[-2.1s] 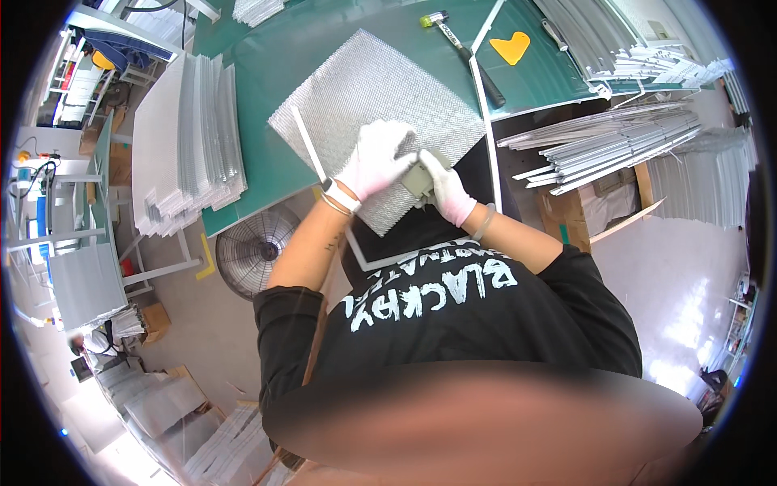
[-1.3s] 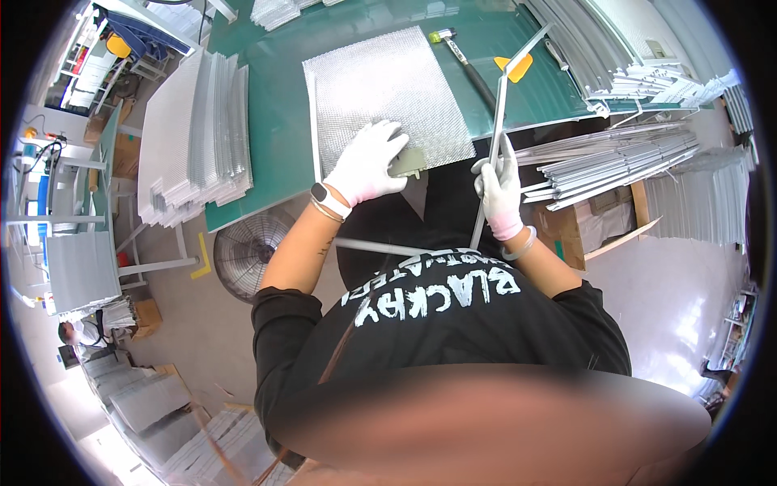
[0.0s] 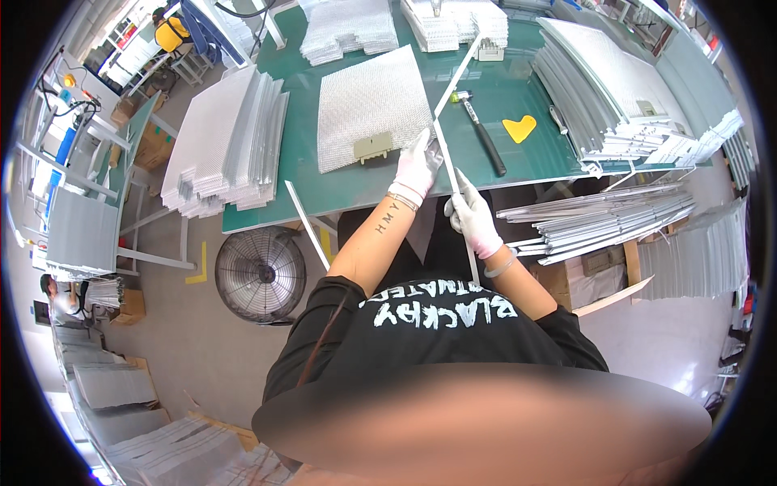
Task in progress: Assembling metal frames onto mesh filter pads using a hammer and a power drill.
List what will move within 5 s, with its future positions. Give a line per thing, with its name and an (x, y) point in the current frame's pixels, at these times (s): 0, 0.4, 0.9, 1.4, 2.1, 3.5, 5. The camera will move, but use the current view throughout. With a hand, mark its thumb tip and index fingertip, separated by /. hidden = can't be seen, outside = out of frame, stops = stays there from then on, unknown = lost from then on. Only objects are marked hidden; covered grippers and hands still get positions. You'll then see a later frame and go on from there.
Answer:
layered mesh filter pad: (374, 107) (371, 103) (374, 103) (381, 113) (383, 103) (355, 43) (371, 113)
folding metal frame strip: (465, 231) (465, 225) (466, 222) (474, 221) (479, 207) (452, 133) (406, 162)
grey-green plastic latch: (373, 147) (370, 143) (375, 145) (387, 156) (398, 144) (374, 125) (382, 162)
left hand: (422, 132)/(431, 128) (417, 128)/(426, 123) (433, 134)/(436, 128) (418, 179)/(425, 165) (329, 162)/(312, 138) (317, 148)/(308, 134) (309, 157)/(298, 142)
right hand: (456, 195)/(454, 171) (457, 197)/(457, 173) (456, 193)/(454, 171) (431, 131)/(435, 135) (453, 124)/(450, 120) (442, 111)/(437, 91) (442, 109)/(440, 94)

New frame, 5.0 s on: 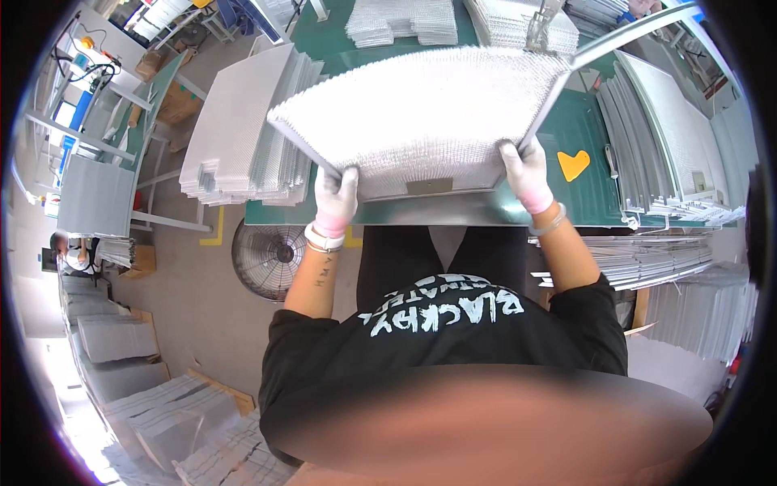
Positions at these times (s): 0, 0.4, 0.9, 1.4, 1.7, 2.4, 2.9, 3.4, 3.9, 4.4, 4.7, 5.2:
layered mesh filter pad: (425, 128) (427, 131) (428, 132) (439, 203) (454, 268) (451, 166) (440, 167) (445, 264) (417, 143) (414, 119) (422, 119) (436, 137)
folding metal frame strip: (455, 192) (443, 192) (446, 187) (580, 182) (517, 202) (606, 150) (604, 139) (517, 204) (436, 171) (439, 178) (422, 117) (436, 132)
grey-green plastic latch: (429, 186) (429, 186) (430, 182) (433, 187) (435, 190) hidden hidden (423, 189) (413, 170) (416, 171) (425, 177) (435, 185)
left hand: (348, 166)/(337, 146) (395, 190)/(338, 171) (347, 171)/(321, 138) (306, 245)/(342, 215) (410, 257)/(437, 209) (331, 192)/(375, 171) (330, 202)/(344, 186) (381, 242)/(407, 217) (332, 167)/(336, 150) (307, 97)/(306, 87) (319, 95)/(315, 93) (351, 95)/(345, 86)
right hand: (504, 138)/(503, 118) (465, 184)/(511, 142) (524, 135)/(529, 114) (575, 178)/(570, 173) (563, 287)/(565, 275) (557, 143)/(555, 131) (554, 141)/(549, 137) (565, 280)/(551, 260) (543, 101)/(538, 107) (512, 61)/(548, 34) (531, 80)/(522, 35) (511, 91)/(479, 69)

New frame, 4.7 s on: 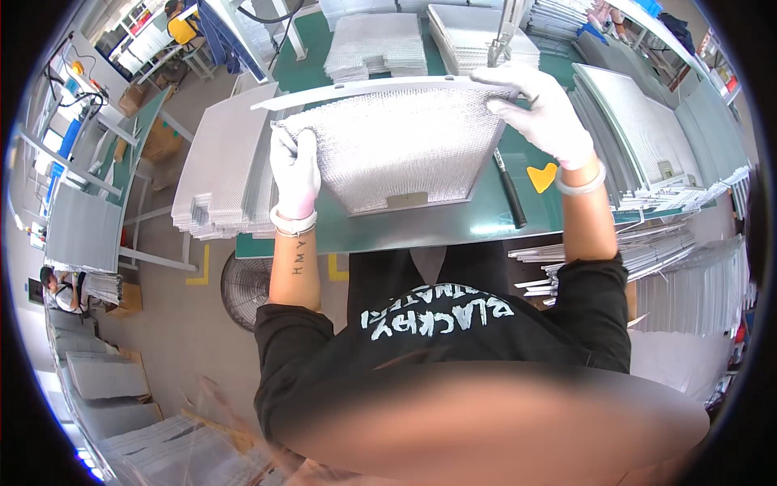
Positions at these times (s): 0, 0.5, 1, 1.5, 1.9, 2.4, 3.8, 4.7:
layered mesh filter pad: (401, 148) (414, 162) (413, 158) (406, 151) (409, 147) (384, 144) (397, 152) (399, 137)
folding metal frame strip: (401, 146) (414, 158) (413, 155) (406, 151) (409, 147) (384, 144) (397, 152) (399, 137)
grey-green plastic latch: (407, 199) (416, 205) (412, 208) (407, 208) (411, 201) hidden (329, 150) (336, 135)
black-handled hammer: (505, 180) (505, 180) (505, 180) (505, 180) (505, 180) (522, 171) (532, 178) (532, 178)
hanging power drill with screw feeder: (507, 22) (507, 22) (507, 22) (507, 22) (507, 22) (507, 22) (507, 22) (524, 22)
left hand: (307, 131)/(303, 129) (338, 130)/(332, 122) (336, 118)/(283, 107) (317, 116)/(294, 102) (314, 119)/(295, 99) (489, 149)/(511, 138) (513, 143)/(498, 133) (509, 125)/(502, 120)
right hand: (494, 104)/(483, 65) (476, 115)/(447, 99) (438, 110)/(396, 94) (436, 105)/(381, 87) (475, 88)/(450, 59) (519, 187)/(520, 167) (528, 9)/outside outside

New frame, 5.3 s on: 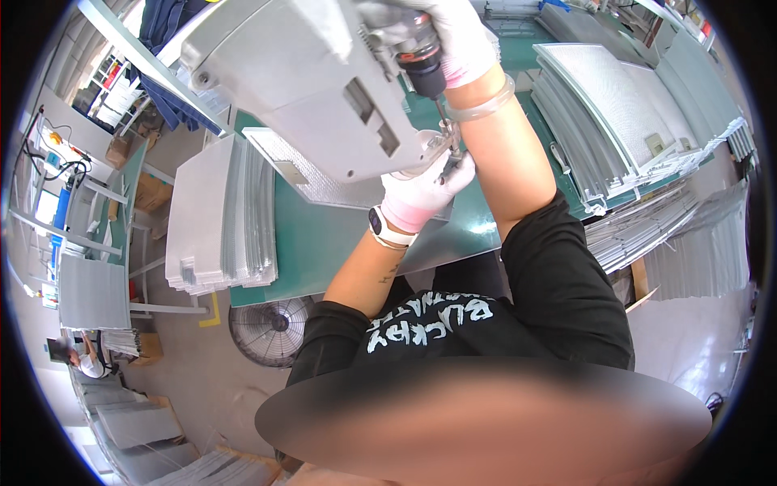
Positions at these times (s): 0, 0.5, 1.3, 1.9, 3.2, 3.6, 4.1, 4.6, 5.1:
layered mesh filter pad: (334, 185) (329, 176) (373, 251) (444, 292) (448, 297) (413, 260) (497, 217) (564, 150) (605, 94)
folding metal frame strip: (334, 188) (329, 182) (373, 251) (444, 289) (448, 294) (413, 260) (497, 217) (564, 150) (605, 94)
grey-green plastic latch: (290, 173) (291, 174) (333, 217) hidden hidden (427, 234) (588, 221) (643, 205) (649, 134)
hanging power drill with screw feeder: (395, 49) (394, 73) (437, 65) (431, 155) (432, 166) (524, 59) (440, 19) stops
left hand: (461, 155)/(455, 141) (461, 158)/(453, 151) (370, 295)/(358, 267) (425, 273)/(411, 264) (432, 284)/(426, 261) (420, 227)/(408, 208) (355, 170)/(366, 138) (373, 208)/(366, 167) (221, 250)/(194, 250)
right hand: outside (426, 12)/outside outside (441, 107)/(430, 79) (446, 156)/(402, 98) unknown

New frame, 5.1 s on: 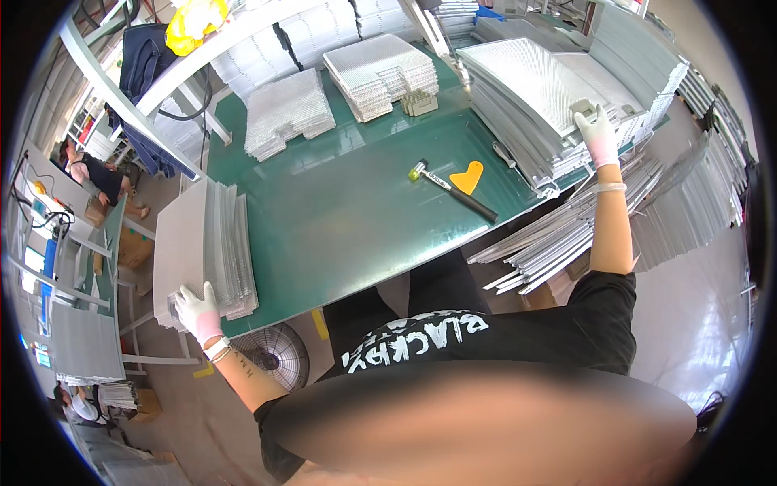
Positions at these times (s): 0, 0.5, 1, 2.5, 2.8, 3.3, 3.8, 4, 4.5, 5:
fine notched mesh sheet: (180, 249) (178, 251) (164, 257) (342, 225) stops
coarse notched mesh sheet: (287, 106) (287, 106) (287, 106) (276, 107) (271, 106) (277, 145) (314, 210) (316, 212) (318, 214) (316, 208)
left hand: (203, 287)/(179, 289) (199, 281)/(172, 287) (148, 279)/(146, 280) (259, 131)/(245, 133) (241, 119)/(221, 113) (265, 208)/(252, 204) (321, 282)/(299, 274) (322, 284)/(301, 277) (321, 284)/(301, 277) (319, 280)/(296, 271)
right hand: (576, 110)/(595, 103) (535, 168)/(539, 147) (485, 212)/(485, 194) (305, 117)/(314, 107) (299, 91)/(308, 71) (354, 152)/(341, 123) (397, 237)/(392, 205) stops

